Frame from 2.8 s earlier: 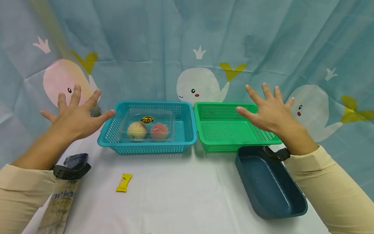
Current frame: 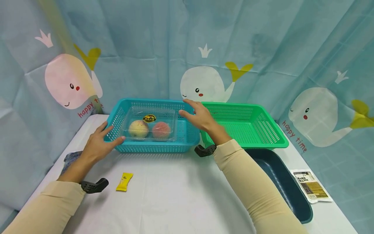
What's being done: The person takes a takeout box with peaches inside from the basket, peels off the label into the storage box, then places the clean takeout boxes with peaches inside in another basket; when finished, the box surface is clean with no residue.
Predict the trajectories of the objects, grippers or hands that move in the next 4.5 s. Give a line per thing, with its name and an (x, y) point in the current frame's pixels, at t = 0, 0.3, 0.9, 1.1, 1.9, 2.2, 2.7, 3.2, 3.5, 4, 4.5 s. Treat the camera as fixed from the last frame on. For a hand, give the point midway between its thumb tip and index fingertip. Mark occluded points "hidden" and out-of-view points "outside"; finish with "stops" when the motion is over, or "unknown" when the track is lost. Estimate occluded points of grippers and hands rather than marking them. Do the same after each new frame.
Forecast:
clear plastic takeout box with two peaches: (150, 125) (150, 125) (150, 125) (150, 125) (149, 125) (153, 122) (158, 115) (161, 117) (167, 128) (181, 153) (191, 173)
black and yellow round sticker label: (150, 118) (150, 118) (150, 118) (150, 118) (148, 117) (152, 113) (158, 106) (162, 106) (168, 117) (183, 143) (192, 163)
right hand: (177, 105) (170, 110) (162, 117) (161, 121) (161, 117) (167, 113) (176, 107) (186, 107) (196, 118) (212, 145) (221, 166)

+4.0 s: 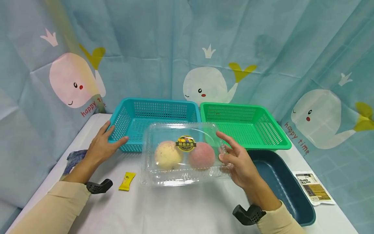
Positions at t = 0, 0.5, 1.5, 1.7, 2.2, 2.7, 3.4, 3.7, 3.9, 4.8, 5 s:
clear plastic takeout box with two peaches: (184, 153) (194, 173) (194, 184) stops
black and yellow round sticker label: (186, 144) (195, 164) (195, 175) stops
left hand: (113, 132) (113, 131) (111, 126) (114, 124) (134, 141) (147, 157) (163, 170) (167, 174) (168, 177) (169, 180) (168, 180)
right hand: (215, 146) (224, 166) (219, 179) (219, 179) (219, 179) (219, 180) (219, 180) (219, 180) (219, 180) (222, 163) (213, 157)

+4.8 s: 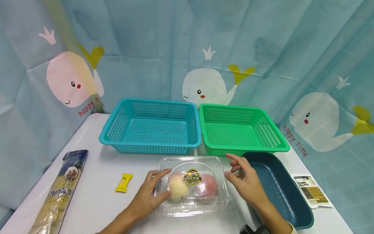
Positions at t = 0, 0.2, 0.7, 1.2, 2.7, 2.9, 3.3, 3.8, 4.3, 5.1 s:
black and yellow round sticker label: (192, 177) (192, 177) (192, 177) (192, 177) (199, 169) (211, 157) (224, 159) (247, 159) (259, 168) (259, 178)
right hand: (221, 165) (212, 159) (191, 165) (189, 170) (199, 163) (209, 152) (221, 152) (244, 154) (256, 163) (257, 174)

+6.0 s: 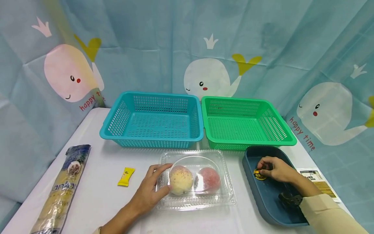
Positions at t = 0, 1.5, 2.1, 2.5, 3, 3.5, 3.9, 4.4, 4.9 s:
clear plastic takeout box with two peaches: (195, 179) (195, 179) (195, 179) (195, 179) (195, 179) (195, 179) (193, 180) (192, 181) (197, 170)
left hand: (168, 177) (167, 176) (168, 177) (167, 177) (168, 177) (167, 177) (164, 179) (159, 178) (158, 163)
right hand: (257, 173) (259, 175) (266, 161) (275, 152) (285, 139) (288, 137) (287, 137) (285, 139) (283, 140)

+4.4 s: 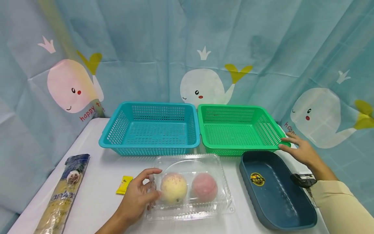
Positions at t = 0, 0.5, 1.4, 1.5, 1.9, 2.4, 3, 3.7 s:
clear plastic takeout box with two peaches: (189, 187) (193, 175) (222, 125) (224, 124) (230, 123) (239, 127) (241, 129) (244, 129)
left hand: (157, 185) (155, 169) (192, 116) (196, 114) (207, 113) (219, 118) (222, 119) (223, 119)

